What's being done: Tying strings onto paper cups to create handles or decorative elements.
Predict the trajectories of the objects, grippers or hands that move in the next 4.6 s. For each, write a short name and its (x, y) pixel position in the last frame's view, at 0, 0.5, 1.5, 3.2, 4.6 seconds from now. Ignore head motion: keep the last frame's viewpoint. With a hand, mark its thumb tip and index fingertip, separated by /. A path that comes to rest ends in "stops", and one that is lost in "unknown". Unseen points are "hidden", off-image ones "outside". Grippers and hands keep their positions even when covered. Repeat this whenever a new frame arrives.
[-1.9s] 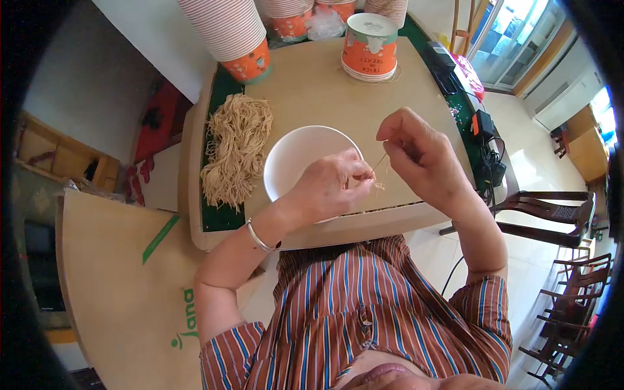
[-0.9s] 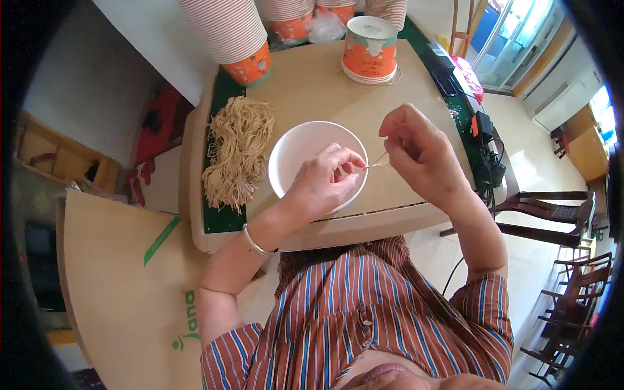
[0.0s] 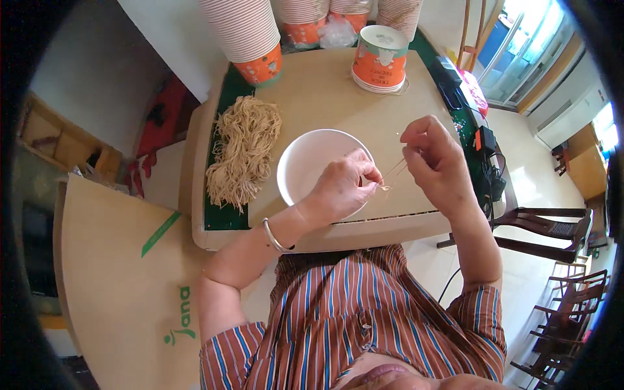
orange Halloween paper cup: (325, 175) (325, 175) (325, 180) (325, 180) (334, 208)
piece of beige twine: (394, 170) (398, 173) (370, 149) (311, 165) (331, 173)
left hand: (374, 185)/(376, 183) (373, 188)/(376, 188) (339, 133)/(349, 130) (274, 169)/(280, 167) (307, 166)/(313, 155)
right hand: (407, 150)/(409, 139) (412, 156)/(417, 145) (403, 180)/(392, 178) (313, 170)/(316, 174) (346, 177)/(347, 173)

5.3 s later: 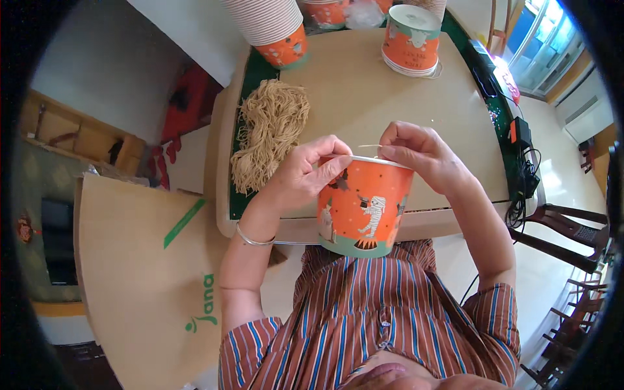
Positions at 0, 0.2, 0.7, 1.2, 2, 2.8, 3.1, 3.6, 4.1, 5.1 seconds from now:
orange Halloween paper cup: (363, 205) (364, 203) (375, 206) (382, 211) (382, 202) (379, 193) (379, 188) (379, 189) (379, 193) (374, 183)
piece of beige twine: (373, 146) (371, 143) (376, 131) (378, 127) (386, 120) (390, 117) (391, 123) stops
left hand: (349, 161)/(348, 165) (353, 159)/(352, 166) (368, 169)/(373, 164) (373, 176)/(379, 177) (367, 171)/(374, 167) (370, 171)/(372, 171) (368, 176)/(367, 174) (361, 186)/(361, 177) (363, 181)/(368, 175) (360, 170)/(364, 166)
right hand: (385, 150)/(386, 156) (380, 149)/(381, 154) (382, 139)/(385, 143) (382, 136)/(385, 139) (389, 131)/(394, 132) (395, 130)/(399, 127) (397, 135)/(398, 129) (398, 139)/(399, 132) (401, 138)/(403, 131) (400, 132)/(404, 127)

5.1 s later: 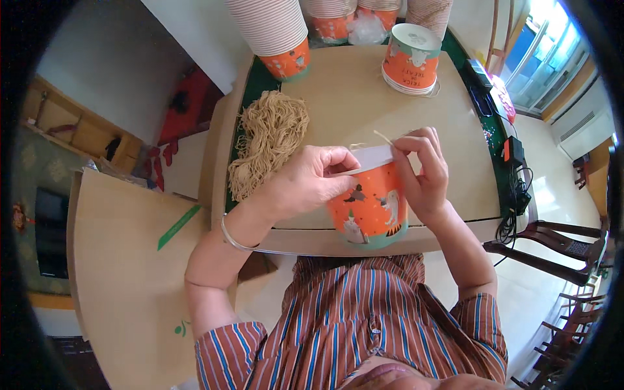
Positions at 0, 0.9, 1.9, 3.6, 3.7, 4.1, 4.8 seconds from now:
orange Halloween paper cup: (368, 197) (360, 182) stops
piece of beige twine: (386, 140) (371, 141) (375, 143) (373, 147) (373, 148) (372, 149) (370, 154)
left hand: (355, 185)/(359, 180) (353, 177)/(359, 173) (353, 182)/(356, 178) (347, 186)/(358, 173) (347, 186)/(356, 174) (345, 189)/(351, 180) (341, 194)/(354, 182)
right hand: (395, 149)/(399, 145) (372, 193)/(367, 173) (367, 198)/(366, 181) (368, 205)/(366, 184) (368, 205)/(365, 184) (366, 205)/(364, 178) (363, 211)/(362, 188)

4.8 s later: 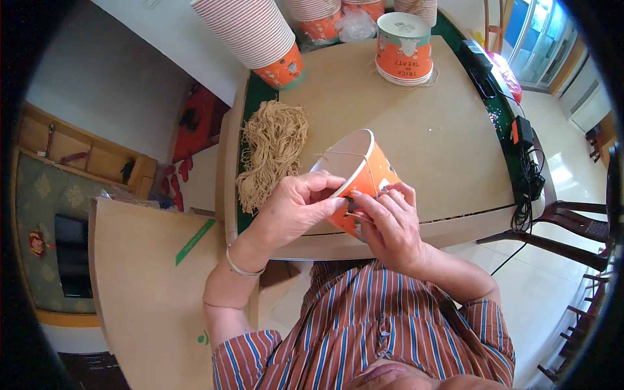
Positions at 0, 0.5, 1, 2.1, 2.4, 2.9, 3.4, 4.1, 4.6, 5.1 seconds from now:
orange Halloween paper cup: (357, 183) (358, 183) (362, 186) (362, 184) (360, 185) (363, 185) (355, 180) (347, 172) stops
piece of beige twine: (364, 157) (361, 157) (364, 156) (368, 143) (361, 148) (362, 151) (371, 149) (363, 151) (357, 171) (347, 167)
left hand: (338, 200)/(351, 186) (342, 199)/(354, 175) (342, 195)/(355, 182) (358, 196)/(359, 183) (359, 195)/(357, 188) (350, 191)/(351, 165) (351, 196)/(356, 147) (358, 199)/(372, 156) (348, 197)/(357, 165) (357, 201)/(365, 199)
right hand: (364, 214)/(357, 193) (361, 217)/(352, 190) (364, 215)/(358, 190) (379, 191)/(373, 182) (376, 194)/(374, 184) (373, 200)/(381, 196) (378, 196)/(379, 194) (371, 205)/(375, 195) (371, 211)/(375, 205) (369, 217)/(374, 207)

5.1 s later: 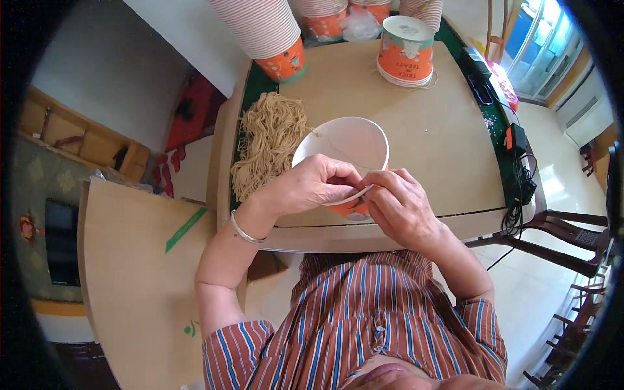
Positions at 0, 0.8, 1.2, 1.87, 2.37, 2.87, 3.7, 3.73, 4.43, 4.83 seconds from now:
piece of beige twine: (346, 159) (339, 156) (340, 155) (343, 158) (336, 157) (335, 151) (330, 150) (330, 150) (340, 162) (339, 156)
left hand: (355, 193)/(362, 192) (359, 193)/(364, 192) (359, 199)/(361, 196) (362, 201)/(358, 202) (356, 197)/(354, 197) (352, 192)/(349, 191) (354, 191)/(356, 181) (354, 192)/(358, 180) (355, 194)/(355, 193) (360, 192)/(361, 186)
right hand: (366, 209)/(371, 199) (369, 214)/(369, 204) (371, 217)/(369, 206) (374, 216)/(371, 205) (372, 212)/(371, 203) (364, 202)/(366, 187) (365, 195)/(367, 189) (365, 195)/(366, 188) (377, 189)/(385, 188) (370, 193)/(378, 192)

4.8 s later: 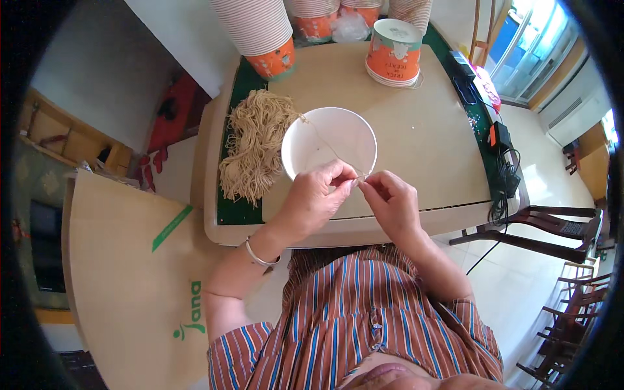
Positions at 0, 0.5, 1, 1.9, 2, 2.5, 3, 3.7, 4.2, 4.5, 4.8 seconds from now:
piece of beige twine: (331, 149) (327, 153) (332, 148) (332, 148) (331, 148) (329, 144) (325, 141) (322, 140) (321, 140) (318, 138) (315, 136)
left hand: (352, 183)/(353, 177) (349, 183)/(346, 177) (343, 189)/(343, 182) (346, 188)/(346, 180) (345, 186)/(347, 178) (347, 186)/(352, 179) (342, 183)/(344, 180) stops
right hand: (361, 185)/(368, 184) (375, 175)/(375, 161) (358, 189)/(359, 182) (360, 186)/(365, 183) (361, 187)/(365, 183) (364, 187)/(366, 184) (363, 186)/(363, 183) (362, 185)/(363, 181) (356, 184)/(356, 177) (351, 191)/(352, 181) (350, 190)/(351, 182)

